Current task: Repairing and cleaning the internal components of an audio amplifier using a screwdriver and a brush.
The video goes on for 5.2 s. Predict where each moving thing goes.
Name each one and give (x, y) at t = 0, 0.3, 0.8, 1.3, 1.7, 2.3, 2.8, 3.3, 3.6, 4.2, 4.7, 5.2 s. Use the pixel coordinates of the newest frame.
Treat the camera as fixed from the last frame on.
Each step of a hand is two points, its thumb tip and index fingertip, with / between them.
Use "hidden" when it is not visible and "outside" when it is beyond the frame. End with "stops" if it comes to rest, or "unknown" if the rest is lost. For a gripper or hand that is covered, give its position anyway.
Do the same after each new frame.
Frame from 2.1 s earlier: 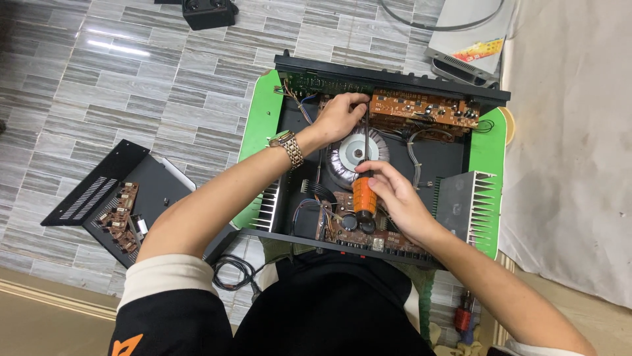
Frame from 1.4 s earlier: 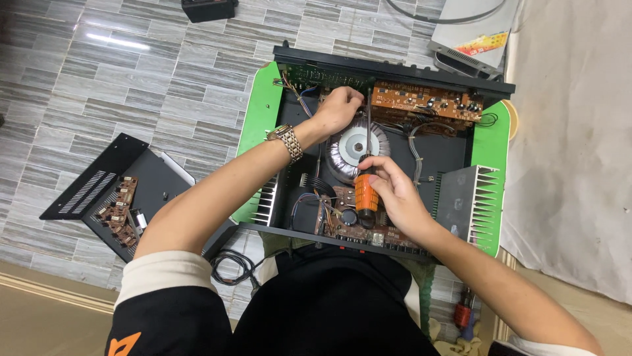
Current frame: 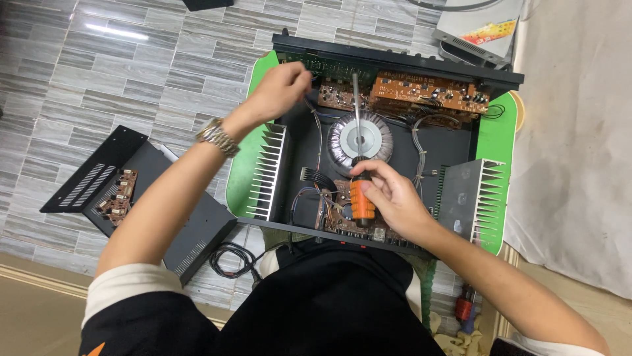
orange-handled screwdriver: (359, 161) (365, 159) (368, 157) (363, 157) (352, 167) (290, 150) (252, 138) (258, 138) stops
left hand: (309, 73)/(307, 91) (251, 94)/(247, 97) (248, 109)/(249, 107) (257, 103)/(256, 101) (258, 107)/(257, 102) (228, 121)/(228, 111) (265, 188)/(257, 178) (262, 184)/(254, 173) (263, 184)/(254, 174) (264, 186)/(254, 177) (265, 187)/(254, 178) (263, 186)/(246, 176)
right hand: (361, 183)/(351, 174) (368, 178)/(359, 168) (370, 175)/(362, 162) (368, 182)/(358, 171) (361, 188)/(350, 180) (292, 168)/(284, 155) (248, 157)/(243, 145) (251, 155)/(251, 141) (249, 155)/(251, 140) (249, 159)/(252, 143) stops

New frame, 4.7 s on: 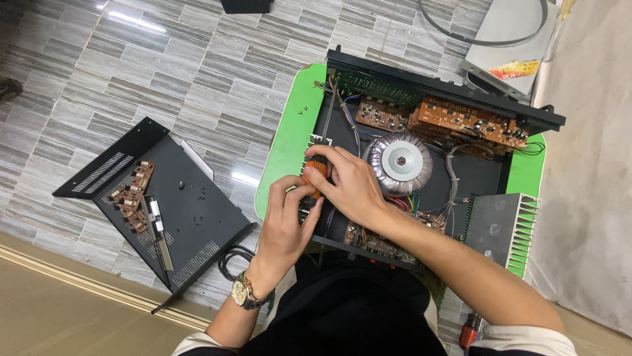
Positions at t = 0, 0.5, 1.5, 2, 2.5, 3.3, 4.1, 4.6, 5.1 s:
left hand: (320, 199)/(313, 189) (318, 198)/(305, 187) (314, 193)/(288, 186) (317, 201)/(310, 191) (311, 199)/(292, 192) (320, 204)/(305, 190) (316, 201)/(302, 190) (318, 208)/(297, 198) (301, 200)/(298, 187)
right hand: (307, 169)/(308, 154) (307, 171)/(305, 152) (312, 186)/(303, 162) (313, 193)/(306, 170) (307, 193)/(300, 170) (307, 191)/(298, 175) (308, 192)/(296, 176) (306, 194)/(298, 175) (311, 187)/(295, 175)

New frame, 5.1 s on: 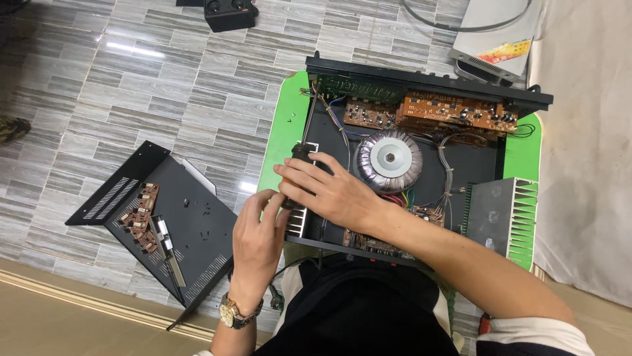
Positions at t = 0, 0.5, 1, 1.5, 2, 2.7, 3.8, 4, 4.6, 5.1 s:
orange-handled screwdriver: (301, 152) (306, 152) (310, 153) (309, 154) (307, 154) (309, 164) (311, 166) (311, 165) (310, 163) (306, 167)
left hand: (287, 206)/(282, 193) (313, 209)/(287, 207) (315, 209)/(295, 204) (311, 210)/(296, 205) (307, 211)/(294, 202) (279, 205)/(281, 202) (316, 81)/(317, 85) (316, 84)/(317, 85) (288, 107)/(283, 105) (280, 119)/(283, 115)
right hand: (293, 192)/(276, 182) (296, 193)/(284, 183) (297, 192)/(289, 183) (296, 194)/(287, 186) (293, 196)/(294, 194) (288, 206)/(293, 207) (293, 210)/(297, 213) (291, 211)/(296, 213) (291, 208)/(293, 210) (286, 212)/(291, 214)

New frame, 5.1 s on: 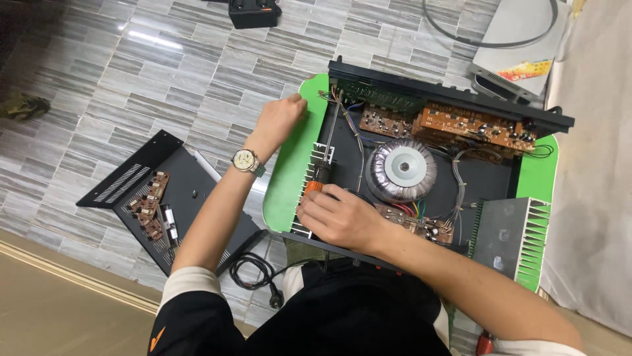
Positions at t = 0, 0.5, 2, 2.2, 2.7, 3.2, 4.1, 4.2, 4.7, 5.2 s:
orange-handled screwdriver: (323, 167) (329, 168) (390, 197) (430, 201) (465, 193) (474, 195) (521, 204) (528, 209) (630, 245) (598, 248)
display circuit board: (380, 97) (380, 97) (380, 97) (380, 97) (389, 98) (390, 103) (382, 119) (383, 122) (385, 145) (400, 155)
left hand: (297, 117)/(300, 114) (301, 120)/(300, 118) (356, 126)/(353, 138) (368, 126)/(366, 117) (356, 105)/(366, 80) (353, 89)/(358, 91) (317, 100)/(346, 107) (317, 104)/(345, 114) (343, 134)/(356, 143) (359, 145)/(362, 148)
right hand: (300, 209)/(304, 212) (302, 208)/(305, 211) (379, 279)/(387, 212) (411, 250)/(419, 211) (460, 224)/(449, 198) (461, 226)/(450, 199) (492, 252)/(478, 229) (496, 257)/(488, 238) (580, 272)/(567, 263) (529, 254)/(530, 247)

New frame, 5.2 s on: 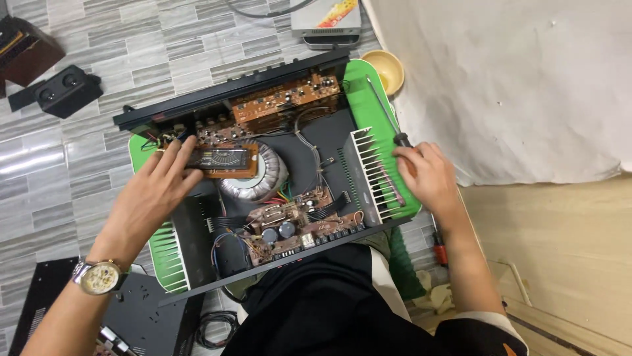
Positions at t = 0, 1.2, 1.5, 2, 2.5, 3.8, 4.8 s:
orange-handled screwdriver: (400, 136) (349, 122) stops
display circuit board: (219, 160) (220, 170) (213, 168) (192, 156) (183, 157) stops
left hand: (180, 175)/(183, 177) (178, 176)/(197, 163) (156, 184)/(188, 163) (191, 175)/(178, 153) (135, 170)/(130, 163) (147, 153)/(142, 153) (147, 152)/(143, 151)
right hand: (399, 160)/(396, 154) (414, 151)/(420, 130) (281, 155)/(278, 93) (203, 176)/(187, 134) (210, 168)/(195, 137) (200, 174)/(197, 140) (202, 173)/(197, 138)

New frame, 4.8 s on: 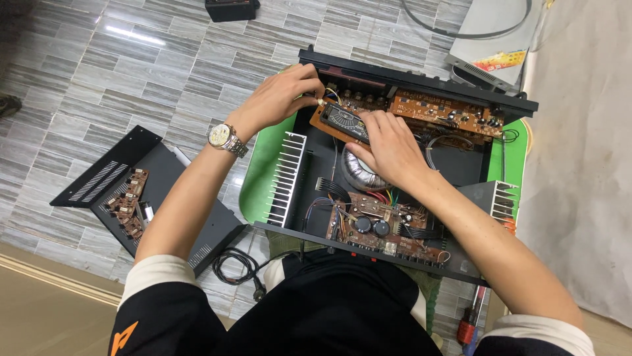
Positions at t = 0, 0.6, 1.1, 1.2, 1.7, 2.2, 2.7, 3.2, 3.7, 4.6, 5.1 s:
left hand: (318, 101)/(316, 98) (317, 104)/(313, 99) (318, 104)/(315, 101) (319, 104)/(315, 101) (319, 106)/(313, 102) (319, 105)/(313, 101) (304, 101)/(306, 91) (298, 90)/(302, 81) (308, 85)/(300, 82) (319, 116)/(319, 120) (305, 111)/(306, 114)
right hand: (347, 145)/(361, 115) (350, 144)/(360, 116) (351, 144)/(361, 116) (351, 145)/(360, 117) (351, 145)/(360, 116) (350, 144)/(361, 116) (349, 146)/(360, 116) (348, 146)/(360, 117) (347, 146)/(362, 114) (356, 148)/(366, 108) (551, 222)/(552, 218)

